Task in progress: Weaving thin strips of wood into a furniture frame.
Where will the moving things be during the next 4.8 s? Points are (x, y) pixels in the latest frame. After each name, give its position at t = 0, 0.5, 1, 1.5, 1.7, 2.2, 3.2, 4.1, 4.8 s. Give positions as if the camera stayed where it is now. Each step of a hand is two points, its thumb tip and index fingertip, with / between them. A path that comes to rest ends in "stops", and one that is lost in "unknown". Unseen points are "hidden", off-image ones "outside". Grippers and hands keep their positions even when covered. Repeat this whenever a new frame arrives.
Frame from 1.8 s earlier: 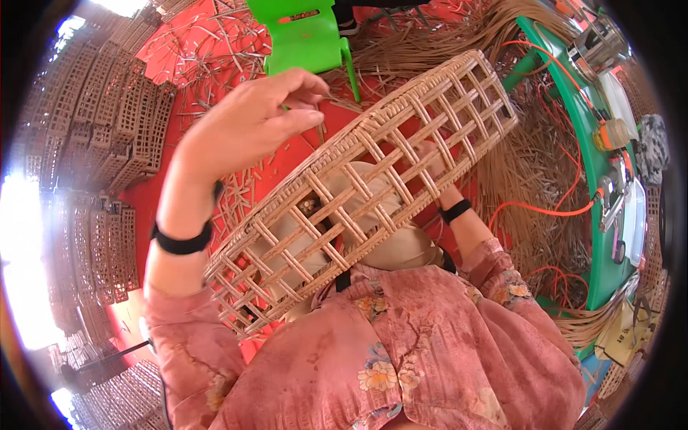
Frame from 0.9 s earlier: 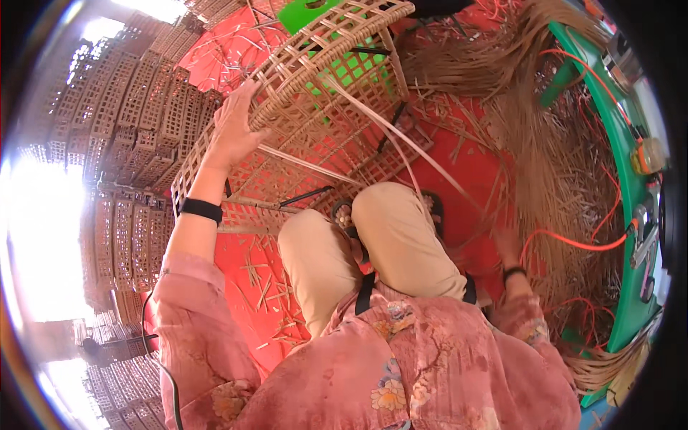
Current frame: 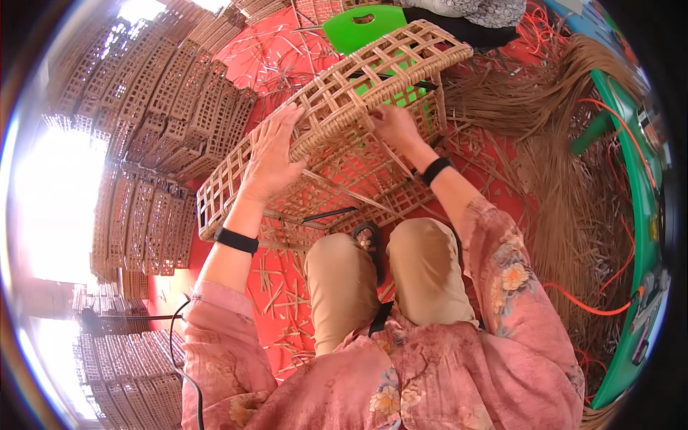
woven lattice basket frame: (333, 140) (327, 145) (317, 154) (316, 149) (315, 147) (325, 152) (324, 156) (317, 163) (315, 166)
long thin weaving strip: (393, 157) hidden hidden hidden hidden (397, 171) (362, 198) stops
right hand: (370, 118)/(372, 115) (354, 134)/(357, 118) (354, 122)/(370, 121) (360, 119)/(372, 124) (356, 95)/(346, 100) (455, 238)/(455, 236) (430, 184)/(430, 175) (378, 247)/(381, 231) (383, 242)/(387, 229)

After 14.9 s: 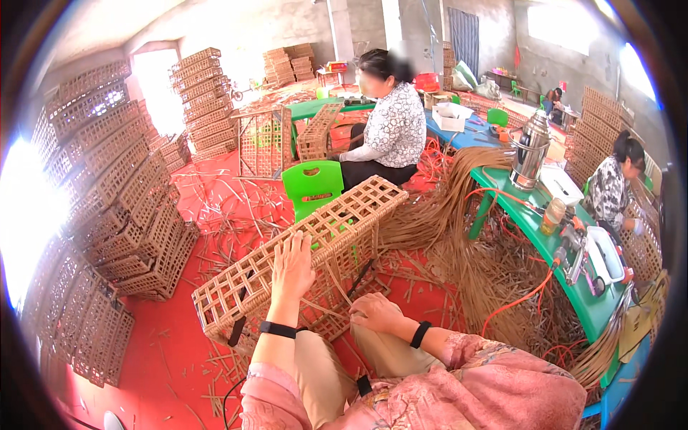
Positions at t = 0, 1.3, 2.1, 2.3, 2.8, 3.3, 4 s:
right hand: (354, 319)/(355, 313) (356, 319)/(356, 312) (355, 318)/(355, 311) (355, 318)/(356, 311) (356, 316)/(356, 311) (356, 318)/(357, 313) (372, 287)/(371, 289)

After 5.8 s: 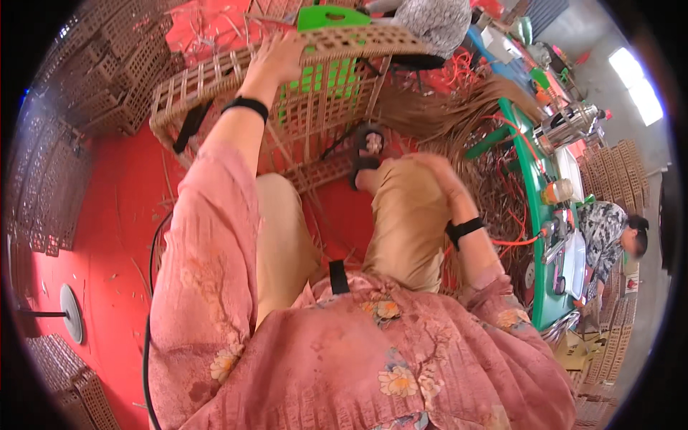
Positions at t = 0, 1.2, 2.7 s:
woven lattice basket frame: (290, 97) (306, 85) (314, 90)
left hand: (290, 62)/(306, 38) (283, 71)/(300, 45) (283, 52)/(293, 31)
right hand: (416, 158)/(406, 157) (372, 165)/(366, 169) (364, 165)/(361, 173)

